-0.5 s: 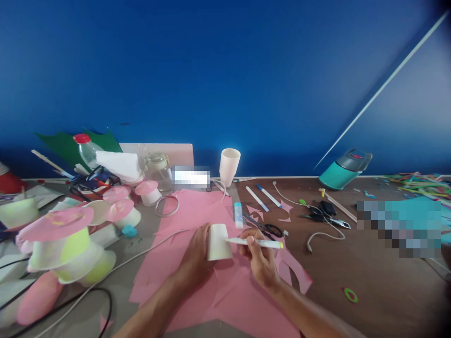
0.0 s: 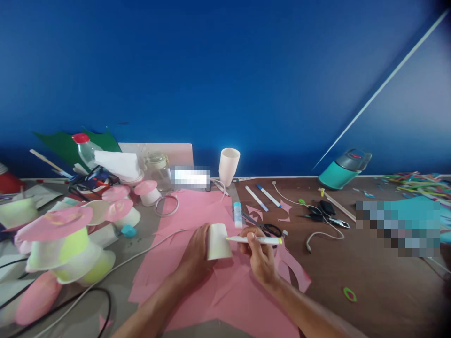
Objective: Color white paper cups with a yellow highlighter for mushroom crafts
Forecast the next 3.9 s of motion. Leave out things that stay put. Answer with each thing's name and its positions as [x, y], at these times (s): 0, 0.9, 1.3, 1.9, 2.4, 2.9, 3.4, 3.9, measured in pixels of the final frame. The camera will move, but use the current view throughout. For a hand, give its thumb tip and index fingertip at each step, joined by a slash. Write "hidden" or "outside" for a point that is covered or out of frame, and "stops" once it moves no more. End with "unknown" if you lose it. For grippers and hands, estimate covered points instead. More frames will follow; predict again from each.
white highlighter with yellow end: [254, 240] [249, 246] [249, 246] [249, 245] [249, 244] [249, 246] [251, 245] [246, 246]
right hand: [251, 232]/[244, 242] [242, 240]/[236, 243] [243, 239]/[237, 246] [242, 240]/[235, 241] [240, 239]/[234, 240] [241, 240]/[235, 242] [242, 241]/[236, 241] [237, 241]/[232, 241]

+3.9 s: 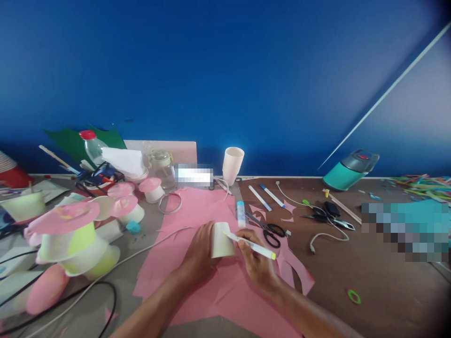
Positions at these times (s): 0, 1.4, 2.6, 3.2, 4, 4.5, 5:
white highlighter with yellow end: [250, 245] [254, 247] [255, 251] [254, 251] [254, 252] [254, 252] [251, 262]
right hand: [241, 240]/[236, 240] [249, 242]/[240, 244] [246, 245]/[240, 250] [244, 244]/[239, 246] [245, 246]/[238, 248] [244, 246]/[238, 247] [237, 255]/[231, 253]

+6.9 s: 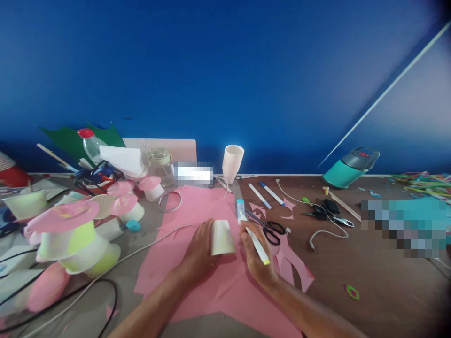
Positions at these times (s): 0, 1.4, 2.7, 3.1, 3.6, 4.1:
white highlighter with yellow end: [256, 243] [237, 247] [253, 242] [251, 241] [255, 239] [251, 238]
right hand: [246, 235]/[241, 226] [233, 251]/[227, 232] [248, 239]/[237, 231] [246, 236]/[236, 234] [253, 233]/[242, 235] [246, 233]/[238, 234]

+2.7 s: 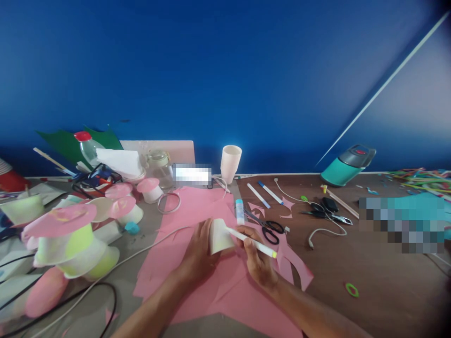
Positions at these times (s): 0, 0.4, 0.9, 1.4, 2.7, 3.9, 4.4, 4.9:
right hand: [247, 239]/[236, 231] [245, 236]/[236, 234] [252, 233]/[241, 235] [245, 233]/[237, 234] [242, 238]/[235, 236] [251, 236]/[240, 240] [248, 238]/[238, 239] [252, 236]/[241, 240]

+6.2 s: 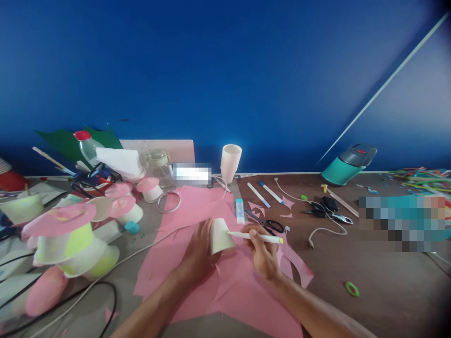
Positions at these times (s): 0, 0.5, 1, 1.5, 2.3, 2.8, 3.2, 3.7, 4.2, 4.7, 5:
white highlighter with yellow end: [255, 237] [255, 239] [250, 243] [239, 242] [234, 237] [234, 237] [233, 238] [235, 238] [235, 239] [250, 237] [246, 241]
left hand: [220, 247]/[213, 220] [220, 247]/[213, 219] [218, 247]/[213, 219] [221, 244]/[208, 216] [216, 240]/[202, 214] [216, 237]/[201, 213] [216, 236]/[203, 214] [215, 240]/[203, 216] unknown
right hand: [252, 230]/[243, 236] [252, 230]/[242, 236] [240, 239]/[236, 229] [234, 247]/[227, 232] [231, 244]/[226, 226] [230, 243]/[226, 225] [230, 243]/[226, 225] [231, 245]/[226, 226] [231, 245]/[225, 228] [241, 238]/[239, 222] [247, 242]/[233, 231]

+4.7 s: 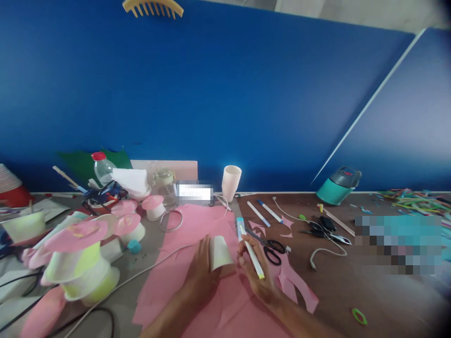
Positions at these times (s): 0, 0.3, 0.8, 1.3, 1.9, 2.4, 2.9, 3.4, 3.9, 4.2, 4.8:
left hand: [216, 263]/[209, 235] [220, 263]/[216, 238] [220, 263]/[216, 239] [227, 265]/[219, 239] [232, 267]/[221, 242] [232, 267]/[221, 243] [232, 268]/[221, 242] [233, 266]/[222, 244] [233, 268]/[222, 244] [231, 269]/[221, 242] [228, 269]/[219, 240]
right hand: [245, 256]/[242, 240] [251, 260]/[236, 249] [248, 247]/[237, 243] [244, 253]/[233, 250] [243, 257]/[234, 254] [241, 255]/[232, 253] [246, 255]/[236, 256] [244, 254]/[236, 257] [244, 253]/[235, 255] [242, 252]/[234, 252] [247, 255]/[238, 247]

